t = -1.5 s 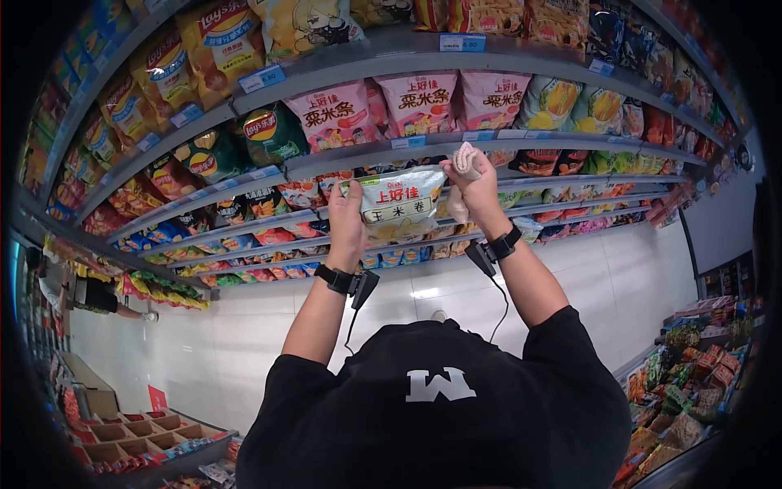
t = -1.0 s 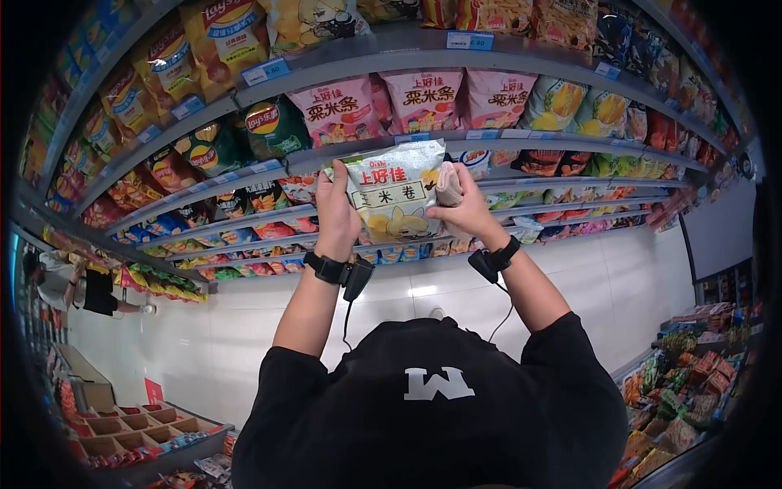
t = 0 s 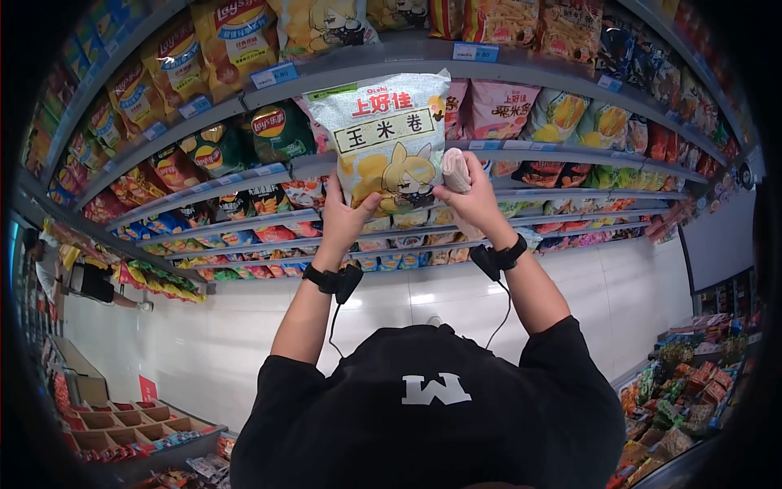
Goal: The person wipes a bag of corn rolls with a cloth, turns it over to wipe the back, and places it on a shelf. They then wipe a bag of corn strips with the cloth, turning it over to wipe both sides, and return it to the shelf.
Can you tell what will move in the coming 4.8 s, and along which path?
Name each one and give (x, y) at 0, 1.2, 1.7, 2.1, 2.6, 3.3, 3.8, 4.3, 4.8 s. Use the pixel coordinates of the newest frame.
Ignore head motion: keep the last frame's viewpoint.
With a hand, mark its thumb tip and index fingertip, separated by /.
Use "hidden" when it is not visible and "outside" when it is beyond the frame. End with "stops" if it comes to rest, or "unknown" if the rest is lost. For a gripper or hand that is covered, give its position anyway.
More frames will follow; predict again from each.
white and yellow corn rolls bag: (385, 144) outside outside outside outside outside outside outside outside
beige cloth: (456, 175) (453, 11) (468, 6) outside outside outside outside outside outside
left hand: (379, 192)/(349, 161) (379, 23)/outside (408, 23)/outside (405, 23)/(370, 1) (399, 22)/outside (395, 25)/outside (380, 23)/outside (384, 32)/outside (384, 38)/(395, 4)
right hand: (428, 193)/(444, 162) (431, 14)/(457, 11) (446, 9)/(477, 0) (436, 6)/(457, 3) (434, 3)/outside outside outside outside outside

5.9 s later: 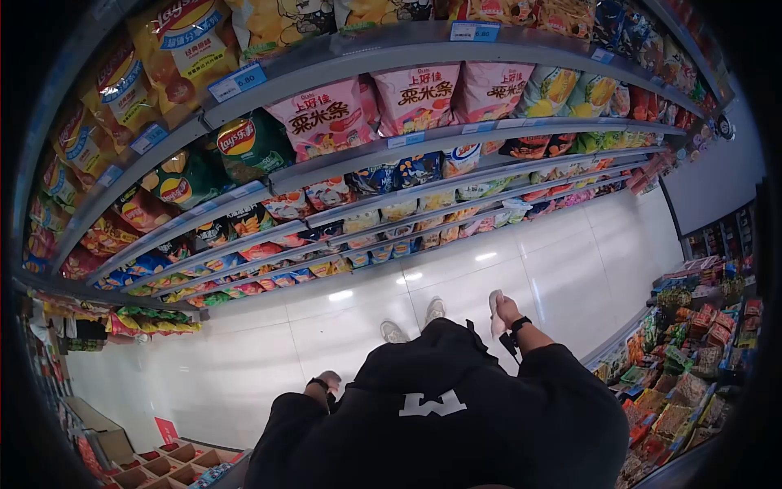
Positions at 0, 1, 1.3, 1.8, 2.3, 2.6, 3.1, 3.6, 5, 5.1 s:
pink corn strips bag: (323, 120) (323, 120) (315, 119) (305, 114) (325, 111) (374, 143) (408, 171) (403, 172) (419, 185) (418, 184)
beige cloth: (496, 312) (430, 170) (356, 115) (355, 133) (409, 147) (451, 141) (433, 152) (405, 163) (415, 174) (416, 166)
left hand: (337, 383)/(337, 385) (311, 209)/(302, 195) (293, 130)/(271, 116) (303, 133)/(264, 118) (343, 179)/(275, 108) (379, 171)/(333, 139) (409, 190)/(379, 165) (408, 193)/(380, 167) (419, 207)/(390, 174) (418, 204)/(390, 172)
right hand: (495, 294)/(493, 299) (423, 175)/(420, 157) (352, 127)/(352, 103) (354, 141)/(349, 117) (379, 151)/(386, 125) (428, 149)/(437, 125) (441, 172)/(438, 143) (422, 174)/(405, 152) (429, 188)/(412, 166) (434, 179)/(423, 151)

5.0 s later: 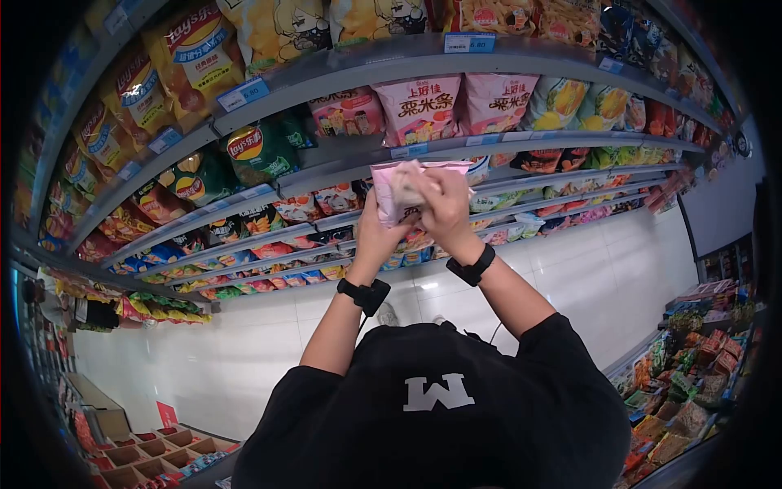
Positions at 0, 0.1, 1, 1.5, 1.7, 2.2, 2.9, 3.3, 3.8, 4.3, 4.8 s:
pink corn strips bag: (409, 196) (409, 194) (403, 185) (404, 182) (414, 186) (392, 184) (364, 189) (351, 189) (387, 202) (394, 190) (396, 197)
beige cloth: (408, 185) (410, 177) (434, 179) (448, 185) (458, 183) (430, 201) (403, 218) (402, 214) (393, 184) (381, 211) (398, 192)
left hand: (414, 217)/(387, 184) (413, 214)/(389, 182) (406, 194)/(374, 172) (409, 193)/(375, 174) (424, 222)/(380, 181) (390, 207)/(380, 191) (345, 200)/(347, 188) (341, 201)/(336, 190) (391, 239)/(365, 198) (398, 240)/(370, 188) (403, 239)/(368, 192)
right hand: (422, 199)/(404, 177) (428, 190)/(416, 162) (440, 199)/(436, 172) (449, 206)/(449, 175) (457, 201)/(461, 170) (427, 227)/(426, 198) (415, 236)/(398, 217) (419, 228)/(392, 213) (407, 205)/(393, 178) (395, 219)/(374, 202) (410, 210)/(400, 181)

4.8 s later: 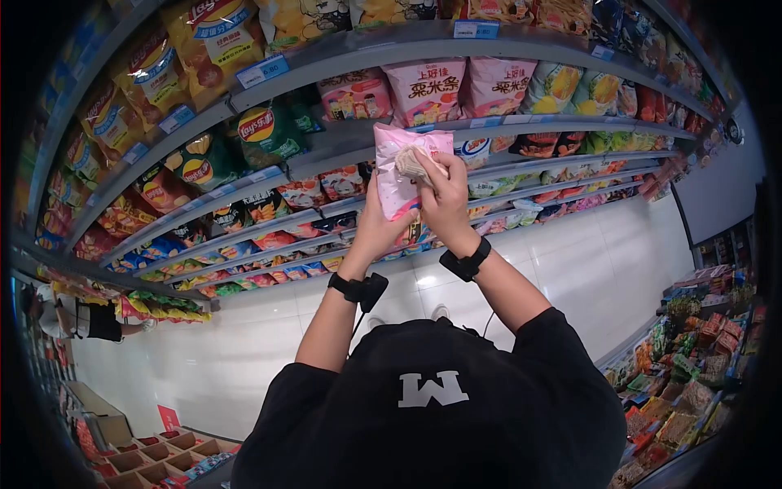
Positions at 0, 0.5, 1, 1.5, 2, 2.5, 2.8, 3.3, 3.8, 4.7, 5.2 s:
pink corn strips bag: (407, 175) (358, 172) (350, 169) (349, 164) (367, 161) (390, 174) (380, 177) (382, 176) (367, 168) (361, 169) (367, 165)
beige cloth: (413, 164) (390, 206) (392, 211) (398, 216) (398, 173) (428, 171) (443, 171) (419, 150) (411, 172) (429, 180) (409, 158)
left hand: (416, 213)/(381, 169) (360, 191)/(354, 180) (344, 182)/(359, 172) (348, 180)/(359, 170) (365, 195)/(375, 184) (364, 195)/(352, 172) (362, 195)/(349, 175) (385, 202)/(357, 181) (378, 190)/(354, 179) (362, 190)/(340, 182) (376, 198)/(350, 184)
right hand: (424, 182)/(416, 152) (409, 215)/(387, 195) (414, 218)/(393, 200) (421, 218)/(395, 211) (388, 207)/(400, 155) (422, 186)/(418, 158) (441, 162)/(435, 147) (420, 174)/(424, 138) (415, 195)/(411, 158) (429, 201)/(428, 167) (412, 180)/(408, 145)

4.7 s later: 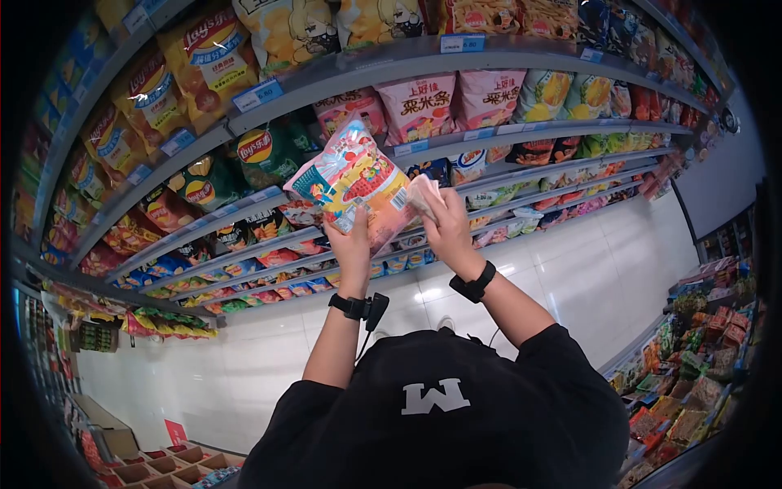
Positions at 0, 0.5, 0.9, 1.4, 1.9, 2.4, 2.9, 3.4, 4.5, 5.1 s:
pink corn strips bag: (357, 187) (363, 184) (364, 186) (382, 189) (380, 195) (394, 191) (392, 185) (387, 195) (380, 193) (391, 193)
beige cloth: (423, 196) (402, 176) (422, 165) (400, 164) (409, 162) (373, 197) (376, 187) (388, 164) (363, 182) (365, 219)
left hand: (358, 208)/(338, 201) (372, 215)/(347, 202) (370, 212)/(345, 199) (394, 225)/(370, 206) (391, 231)/(364, 214) (395, 229)/(369, 208) (396, 229)/(370, 201) (392, 231)/(368, 205) (374, 231)/(349, 197) (388, 232)/(362, 192)
right hand: (425, 216)/(421, 183) (406, 197)/(400, 163) (418, 187)/(419, 156) (414, 178)/(413, 146) (414, 181)/(406, 150) (383, 216)/(365, 190) (389, 200)/(376, 170) (395, 179)/(382, 152) (375, 200)/(360, 169) (387, 220)/(362, 199)

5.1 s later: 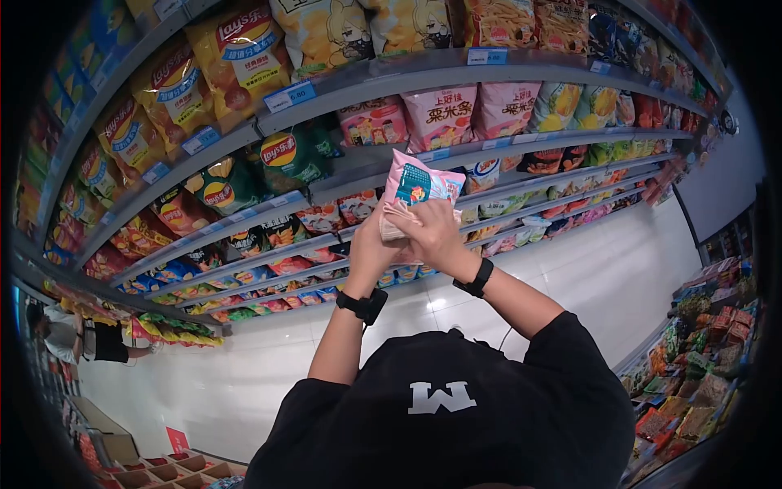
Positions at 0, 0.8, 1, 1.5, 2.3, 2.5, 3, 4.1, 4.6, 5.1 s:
pink corn strips bag: (418, 198) (413, 203) (413, 210) (414, 210) (407, 207) (412, 206) (406, 216) (420, 207) (418, 206) (400, 193)
beige cloth: (396, 222) (483, 176) (485, 174) (445, 196) (438, 184) (423, 185) (425, 183) (394, 237) (402, 214) (450, 212)
left hand: (415, 237)/(389, 197) (397, 235)/(339, 191) (398, 249)/(359, 203) (418, 232)/(400, 208) (412, 235)/(393, 217) (415, 236)/(397, 217) (409, 238)/(390, 209) (417, 236)/(398, 211) (422, 238)/(403, 210) (396, 244)/(367, 205)
right hand: (416, 225)/(394, 203) (450, 188)/(466, 161) (461, 180)/(466, 166) (437, 205)/(447, 172) (442, 190)/(440, 173) (425, 200)/(421, 183) (431, 192)/(430, 176) (411, 235)/(391, 224) (417, 217)/(402, 202) (456, 182)/(444, 179)

